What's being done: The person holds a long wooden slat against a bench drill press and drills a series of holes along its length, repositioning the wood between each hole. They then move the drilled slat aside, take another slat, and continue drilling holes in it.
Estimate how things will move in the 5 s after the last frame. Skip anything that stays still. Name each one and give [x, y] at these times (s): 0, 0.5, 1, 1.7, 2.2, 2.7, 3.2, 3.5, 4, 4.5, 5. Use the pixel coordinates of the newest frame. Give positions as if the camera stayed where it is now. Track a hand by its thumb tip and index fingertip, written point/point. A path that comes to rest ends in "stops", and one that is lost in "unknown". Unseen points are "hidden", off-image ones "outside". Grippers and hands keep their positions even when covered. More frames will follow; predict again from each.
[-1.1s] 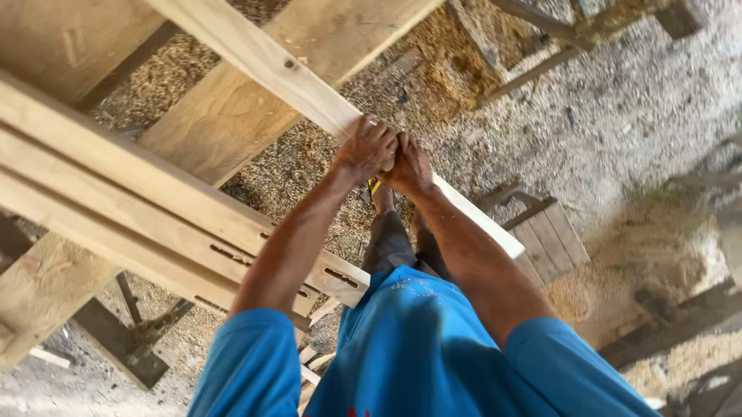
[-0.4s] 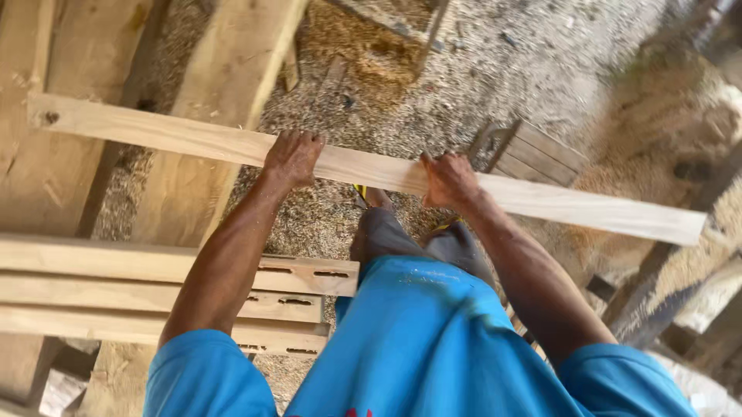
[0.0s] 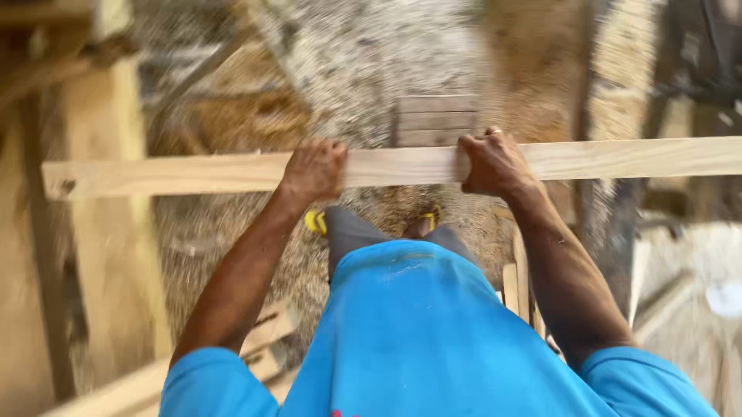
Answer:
long pale wooden slat with a knot at one end: [408, 166] [529, 167] [613, 192] [633, 160] [615, 143] [622, 162] [605, 178] [635, 183] [635, 165] [631, 166] [630, 178]
left hand: [331, 180]/[335, 154] [506, 142]/[527, 129] [606, 154]/[636, 153] [609, 127]/[647, 113] [608, 137]/[652, 107] [609, 150]/[645, 124] [596, 158]/[628, 143] [646, 51]/[640, 37] [644, 34]/[646, 41] [635, 39]/[634, 53] [638, 62]/[629, 75]
right hand: [468, 184]/[464, 149] [575, 239]/[597, 210] [613, 247]/[629, 235] [606, 109]/[658, 111] [587, 143]/[624, 143] [604, 135]/[639, 163] [580, 188]/[601, 214] [608, 133]/[639, 151] [587, 126]/[621, 145] [579, 146]/[610, 165] [594, 177]/[611, 193]

